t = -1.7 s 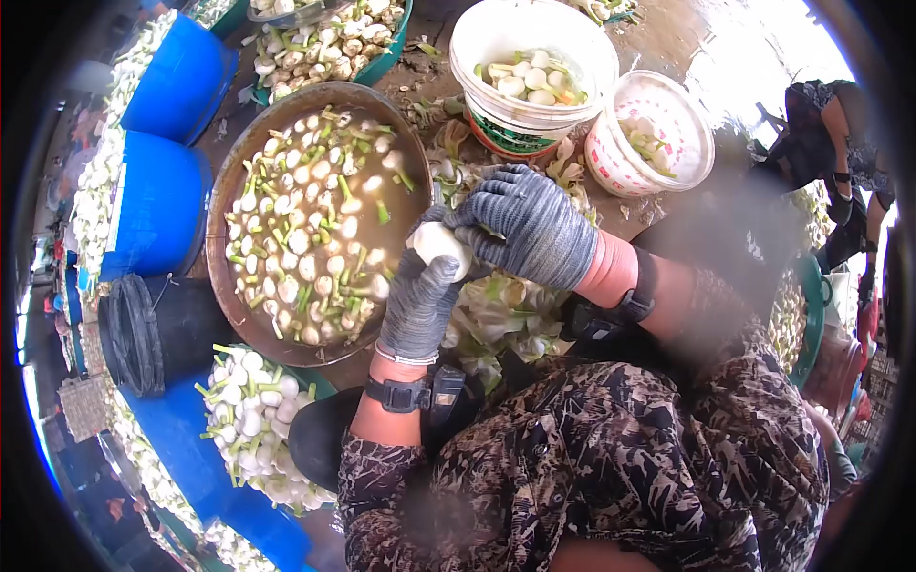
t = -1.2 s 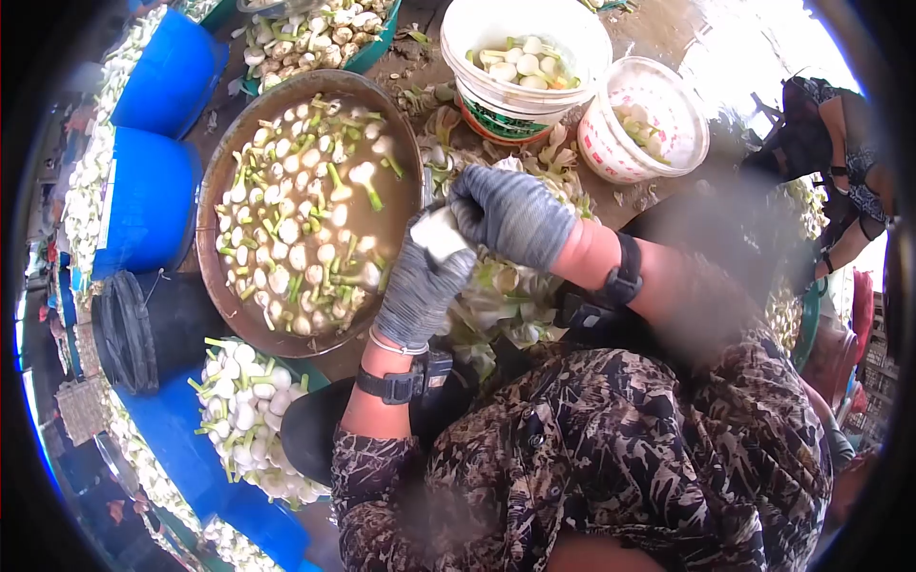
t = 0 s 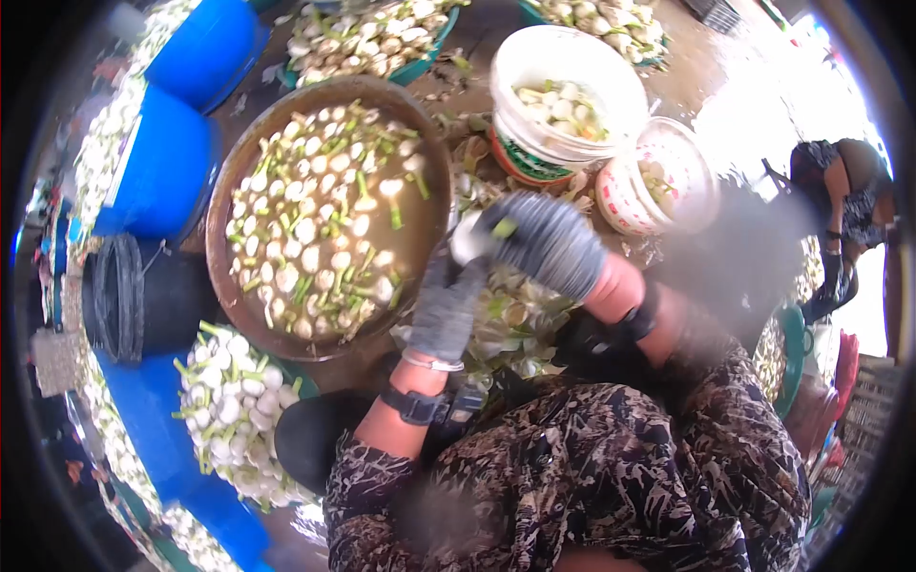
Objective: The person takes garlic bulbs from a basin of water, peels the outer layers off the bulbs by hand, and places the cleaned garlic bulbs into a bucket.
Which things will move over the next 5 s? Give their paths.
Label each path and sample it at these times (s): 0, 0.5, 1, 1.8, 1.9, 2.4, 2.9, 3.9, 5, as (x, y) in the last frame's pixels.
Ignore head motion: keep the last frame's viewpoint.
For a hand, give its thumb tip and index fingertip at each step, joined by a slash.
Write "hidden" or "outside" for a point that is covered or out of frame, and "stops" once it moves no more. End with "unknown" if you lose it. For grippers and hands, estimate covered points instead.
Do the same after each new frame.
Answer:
garlic bulb with green stem: hidden hidden (399, 231) (467, 234) (467, 233) (470, 237) (461, 244) (480, 248) (478, 250)
left hand: (479, 259)/(468, 231) (407, 266)/(409, 245) (381, 267)/(380, 254) (462, 238)/(460, 223) (466, 237)/(459, 219) (477, 244)/(465, 221) (454, 253)/(451, 223) (483, 256)/(475, 232) (486, 266)/(470, 220)
right hand: (496, 235)/(492, 208) (393, 256)/(409, 241) (401, 253)/(385, 207) (499, 239)/(485, 198) (505, 221)/(499, 200) (500, 229)/(508, 221) (529, 184)/(532, 183) (502, 251)/(507, 230) (500, 237)/(507, 224)

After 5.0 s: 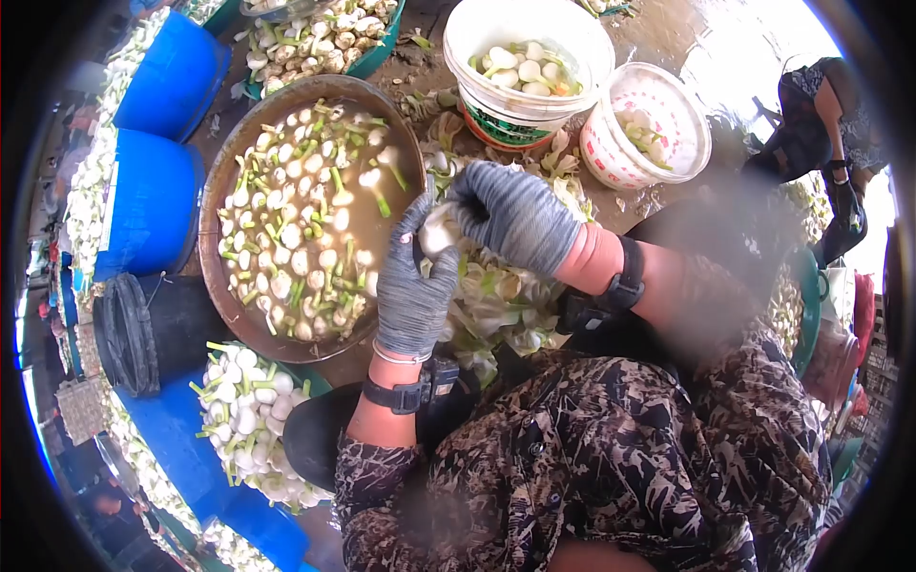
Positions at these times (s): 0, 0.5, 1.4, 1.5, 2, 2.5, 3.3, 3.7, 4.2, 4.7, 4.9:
garlic bulb with green stem: (438, 232) (412, 237) (461, 202) (491, 162) hidden hidden hidden hidden hidden hidden hidden
garlic bulb with green stem: hidden hidden hidden hidden hidden (354, 188) (428, 219) (434, 220) (431, 222) (429, 236) (429, 237)
left hand: (450, 246)/(427, 202) (415, 242)/(387, 197) (428, 217)/(463, 220) (465, 224)/(474, 221) (456, 266)/(452, 246) (339, 257)/(357, 246) (427, 236)/(410, 210) (433, 239)/(419, 207) (423, 237)/(414, 206) (444, 249)/(418, 215) (445, 251)/(420, 218)
right hand: (458, 214)/(464, 199) (462, 196)/(472, 196) (469, 203)/(466, 190) (513, 139)/(515, 135) (412, 163)/(420, 166) (374, 227)/(376, 232) (463, 193)/(471, 189) (466, 196)/(472, 190) (467, 194)/(465, 185) (464, 232)/(464, 214) (460, 227)/(463, 210)

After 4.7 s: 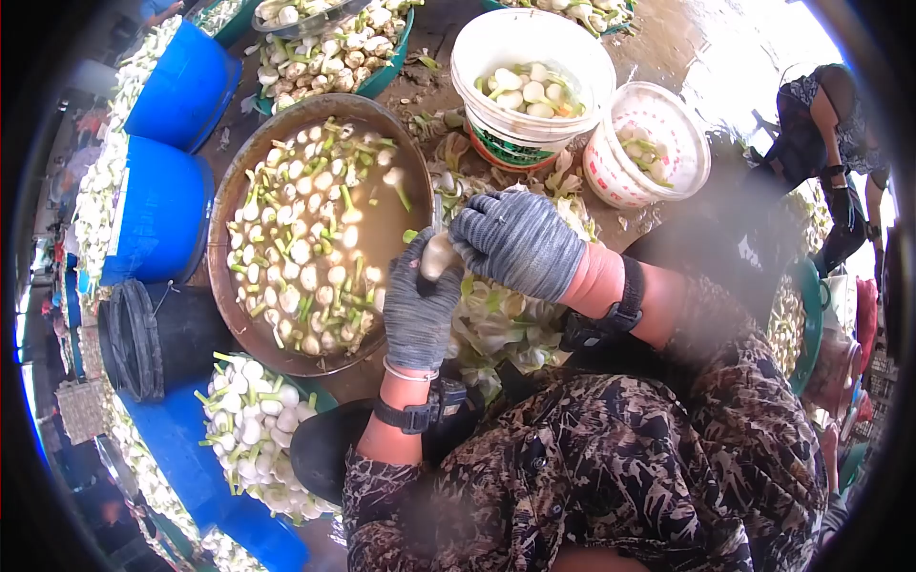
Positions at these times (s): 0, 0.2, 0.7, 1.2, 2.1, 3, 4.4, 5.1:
garlic bulb with green stem: (438, 255) (438, 256) (431, 271) (452, 282) (443, 262) (437, 238) hidden hidden
left hand: (451, 267)/(427, 234) (453, 269)/(428, 237) (408, 280)/(425, 239) (477, 295)/(451, 238) (463, 279)/(444, 239) (446, 258)/(429, 210) (347, 293)/(337, 268) (410, 277)/(394, 247)
right hand: (472, 251)/(471, 234) (468, 247)/(471, 230) (511, 175)/(514, 172) (469, 262)/(472, 253) (465, 258)/(469, 243) (535, 223)/(540, 192) (377, 301)/(383, 289) (399, 236)/(422, 287)

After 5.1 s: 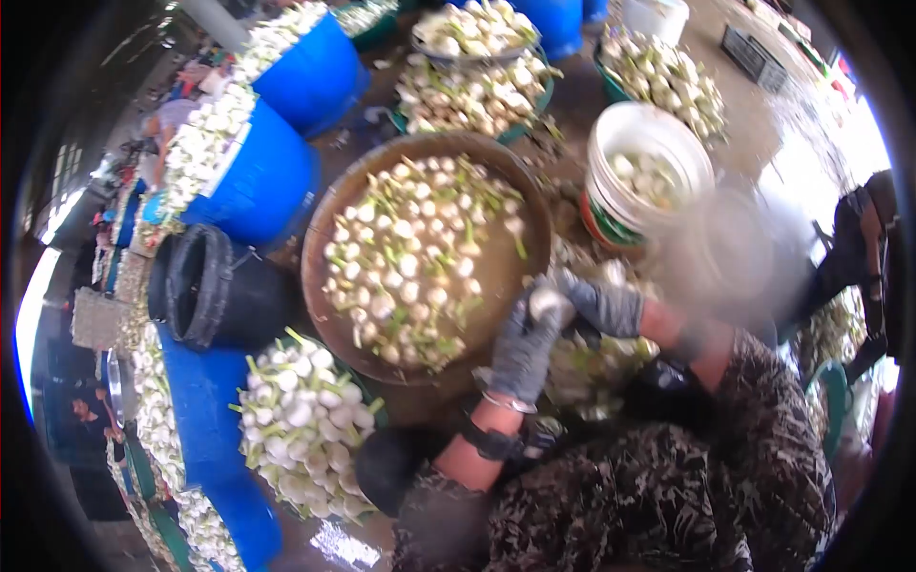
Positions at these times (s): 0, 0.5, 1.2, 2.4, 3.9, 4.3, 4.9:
garlic bulb with green stem: (548, 303) (572, 290) (586, 294) (588, 301) (536, 302) (605, 209) (626, 192)
left hand: (554, 310)/(540, 283) (575, 287)/(560, 274) (589, 301)/(577, 269) (598, 325)/(586, 270) (547, 294)/(539, 281) (502, 280)/(519, 294) (494, 302)/(512, 307)
right hand: (560, 273)/(555, 322) (609, 270)/(608, 261) (628, 258)/(629, 264) (606, 278)/(608, 272) (623, 304)/(626, 260) (622, 242)/(614, 231) (468, 299)/(481, 280)

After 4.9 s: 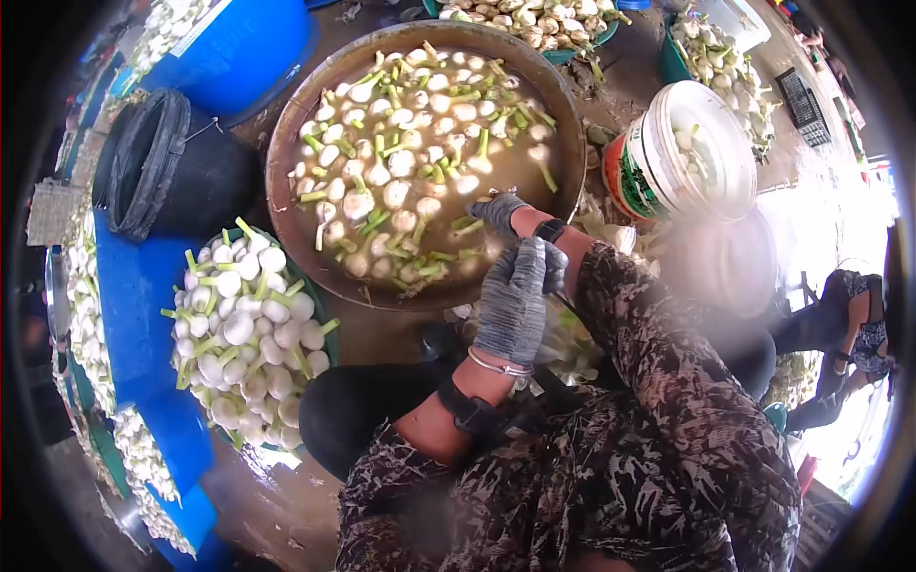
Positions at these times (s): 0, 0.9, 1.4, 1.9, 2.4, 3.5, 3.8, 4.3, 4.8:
garlic bulb with green stem: (671, 163) (706, 152) stops
garlic bulb with green stem: hidden (630, 258) (641, 261) (633, 274) (639, 298) (629, 273) (646, 278) (626, 279) (633, 290)
left hand: (534, 243)/(553, 254) (629, 268)/(623, 237) (640, 272)/(634, 239) (648, 279)/(631, 236) (664, 320)/(645, 264) (635, 295)/(640, 252) (651, 292)/(646, 252) (628, 297)/(613, 261) (635, 314)/(637, 268)
right hand: (466, 219)/(483, 200) (671, 263)/(677, 238) (670, 260)/(671, 254) (691, 267)/(693, 243) (652, 302)/(659, 281) (654, 266)/(652, 264) (642, 269)/(648, 267) (661, 294)/(662, 278) (665, 267)/(670, 252)

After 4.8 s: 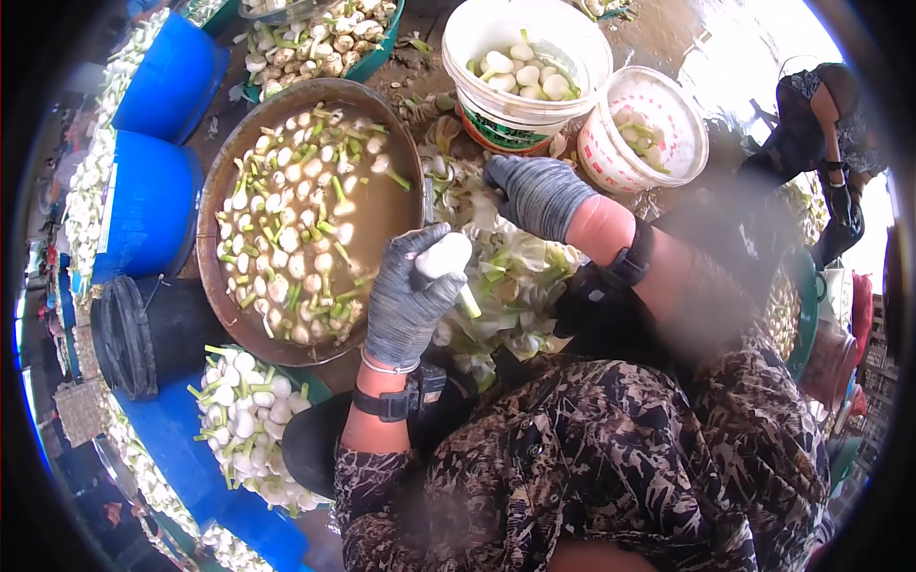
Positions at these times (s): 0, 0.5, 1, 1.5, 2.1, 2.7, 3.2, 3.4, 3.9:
garlic bulb with green stem: (445, 256) (419, 236) hidden hidden hidden hidden hidden hidden hidden
garlic bulb with green stem: hidden hidden hidden (389, 219) (422, 233) (442, 226) (441, 251) (456, 266) (456, 260)
left hand: (463, 277)/(439, 233) (432, 256)/(404, 224) (404, 277)/(393, 251) (350, 271)/(333, 258) (427, 237)/(411, 218) (428, 234)/(429, 199) (457, 264)/(438, 222) (478, 283)/(450, 225) (474, 279)/(444, 224)
right hand: (500, 202)/(502, 183) (451, 252)/(452, 244) (368, 238)/(373, 227) (393, 239)/(374, 220) (451, 215)/(453, 203) (507, 156)/(512, 149) (464, 234)/(462, 218) (468, 242)/(475, 239) (460, 245)/(467, 236)

